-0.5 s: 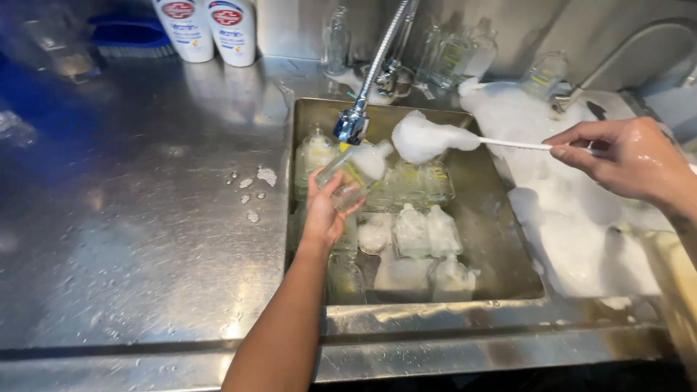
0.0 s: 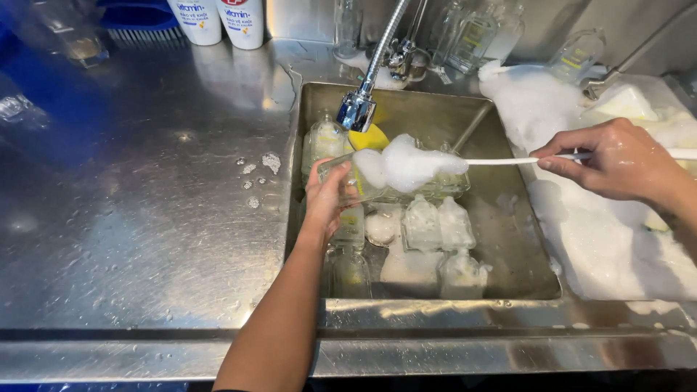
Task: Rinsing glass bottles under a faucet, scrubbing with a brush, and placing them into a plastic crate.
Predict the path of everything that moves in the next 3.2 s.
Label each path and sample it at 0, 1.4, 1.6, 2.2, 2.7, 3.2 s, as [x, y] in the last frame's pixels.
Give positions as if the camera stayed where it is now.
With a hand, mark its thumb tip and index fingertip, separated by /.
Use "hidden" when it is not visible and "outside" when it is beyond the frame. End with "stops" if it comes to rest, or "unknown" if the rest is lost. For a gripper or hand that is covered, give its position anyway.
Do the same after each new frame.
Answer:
clear glass bottle with yellow print: [354, 176] [361, 179] [363, 182] [364, 196] [362, 196] [360, 191]
white long-handled bottle brush: [528, 160] [530, 153] [523, 158] [510, 199] [492, 202] [476, 196]
left hand: [349, 166]/[338, 160] [348, 165]/[346, 165] [352, 168]/[349, 167] [361, 182]/[349, 174] [359, 180]/[345, 173] [357, 179]/[343, 171]
right hand: [544, 165]/[543, 166] [565, 154]/[561, 152] [561, 156]/[556, 149] [526, 193]/[514, 203] [495, 200]/[491, 206] [484, 199]/[479, 204]

